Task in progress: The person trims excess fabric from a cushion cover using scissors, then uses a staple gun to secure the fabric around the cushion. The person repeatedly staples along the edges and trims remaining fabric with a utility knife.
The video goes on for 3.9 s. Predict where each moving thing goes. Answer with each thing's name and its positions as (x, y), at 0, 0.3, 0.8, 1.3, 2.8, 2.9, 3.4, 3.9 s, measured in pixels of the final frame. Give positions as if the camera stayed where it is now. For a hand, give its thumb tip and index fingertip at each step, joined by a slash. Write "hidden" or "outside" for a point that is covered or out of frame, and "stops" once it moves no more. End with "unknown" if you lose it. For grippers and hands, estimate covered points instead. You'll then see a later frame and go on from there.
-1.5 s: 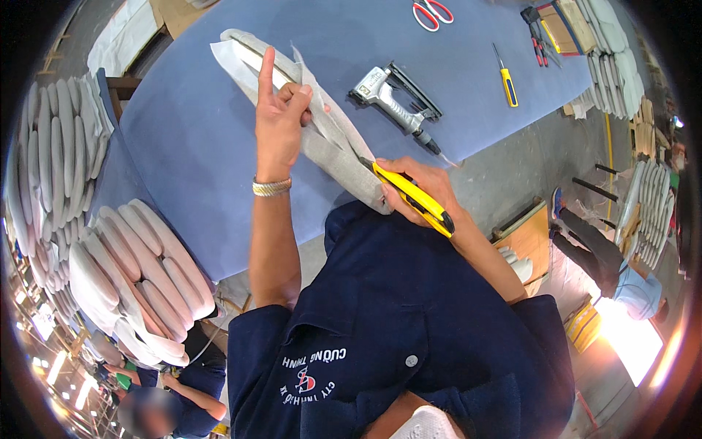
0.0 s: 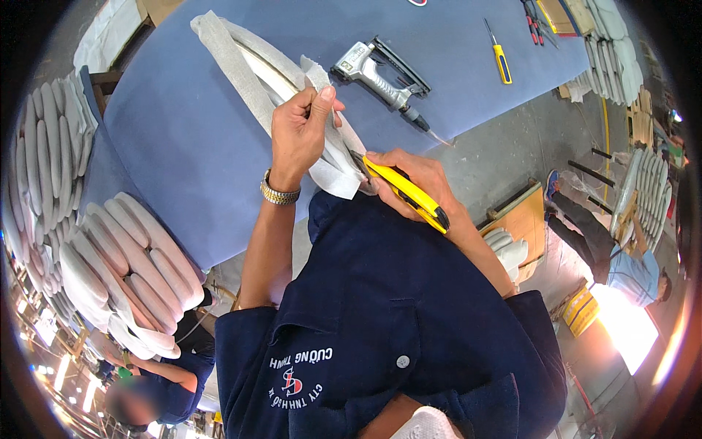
yellow utility knife: (406, 191) (415, 193) (392, 175) (395, 187) (400, 210) (403, 209) (411, 201) (426, 196)
grey fabric-covered cushion: (280, 93) (279, 88) (274, 82) (274, 83) (280, 110) (282, 111) (287, 104) (284, 103)
strip of grey fabric: (319, 83) (309, 82) (307, 83) (308, 84) (312, 111) (325, 126) (342, 146) (338, 146)
left hand: (330, 89)/(338, 108) (311, 86)/(323, 112) (306, 84)/(318, 114) (302, 80)/(318, 112) (324, 139)/(315, 157) (336, 163)/(314, 185) (346, 164)/(343, 181) (333, 167)/(336, 182)
right hand: (376, 180)/(370, 160) (379, 184)/(374, 160) (360, 163)/(356, 140) (364, 175)/(359, 155) (372, 200)/(364, 179) (374, 199)/(365, 180) (381, 193)/(378, 169) (392, 186)/(393, 159)

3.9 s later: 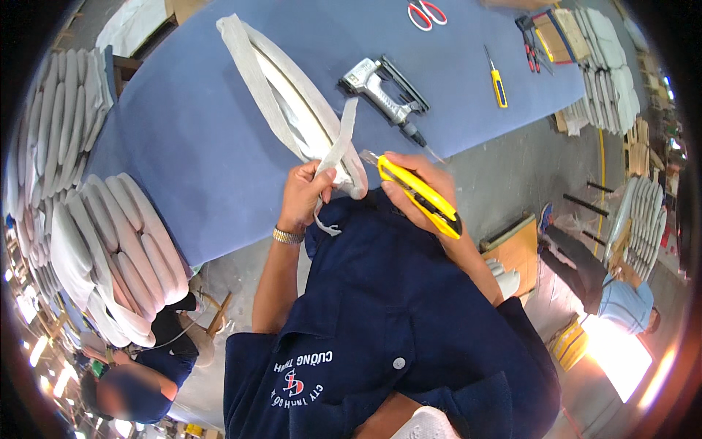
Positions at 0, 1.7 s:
yellow utility knife: (419, 194) (469, 107)
left hand: (332, 168)/(333, 183) (308, 209)/(305, 203)
right hand: (387, 184)/(389, 157) (454, 115)/(464, 109)

